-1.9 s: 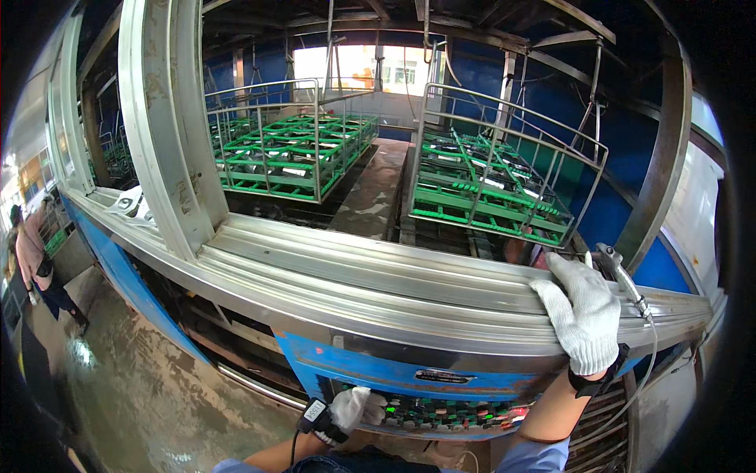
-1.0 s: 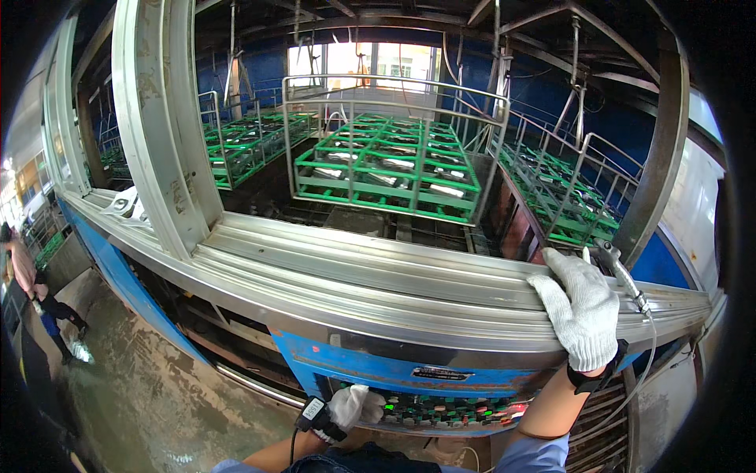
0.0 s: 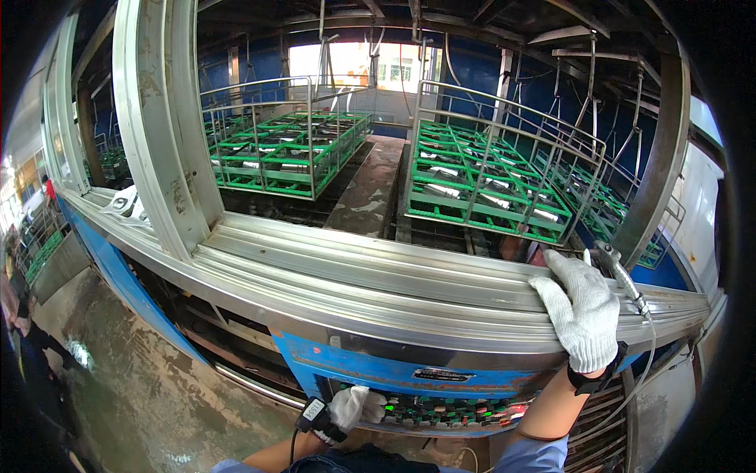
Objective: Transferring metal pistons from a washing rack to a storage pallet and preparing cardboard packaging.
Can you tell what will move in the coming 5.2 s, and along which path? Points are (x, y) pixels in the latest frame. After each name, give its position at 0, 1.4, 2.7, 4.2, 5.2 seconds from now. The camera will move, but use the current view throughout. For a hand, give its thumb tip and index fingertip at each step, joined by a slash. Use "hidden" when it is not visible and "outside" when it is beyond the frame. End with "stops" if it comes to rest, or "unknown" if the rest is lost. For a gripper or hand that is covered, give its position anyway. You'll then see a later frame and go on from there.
left hand: (367, 389)/(377, 395) (357, 384)/(373, 402) (371, 389)/(377, 386) (374, 379)/(376, 378) (380, 377)/(381, 372)
right hand: (536, 286)/(557, 258) (534, 287)/(554, 258) (587, 218)/(601, 186) (615, 136)/(618, 105) (613, 130)/(617, 102)

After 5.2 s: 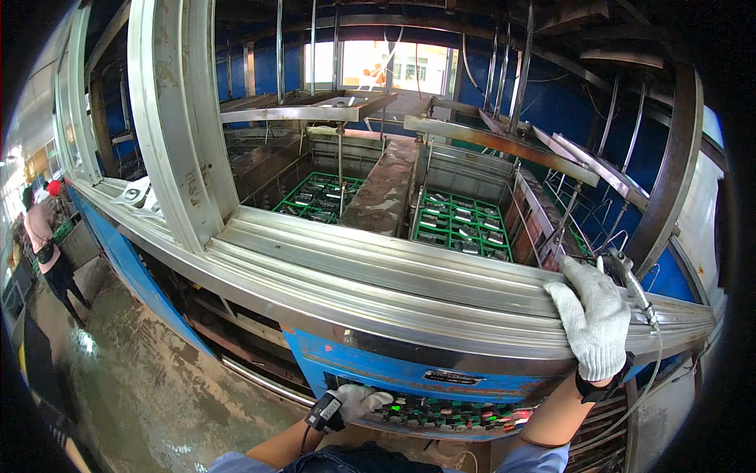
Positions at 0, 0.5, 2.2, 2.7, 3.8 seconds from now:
left hand: (386, 398)/(387, 394) (383, 396)/(385, 395) (357, 384)/(350, 394) (358, 395)/(348, 400) (373, 387)/(375, 384)
right hand: (553, 291)/(571, 263) (551, 290)/(570, 262) (505, 440)/(505, 441) (488, 420)/(498, 414) (483, 395)/(490, 386)

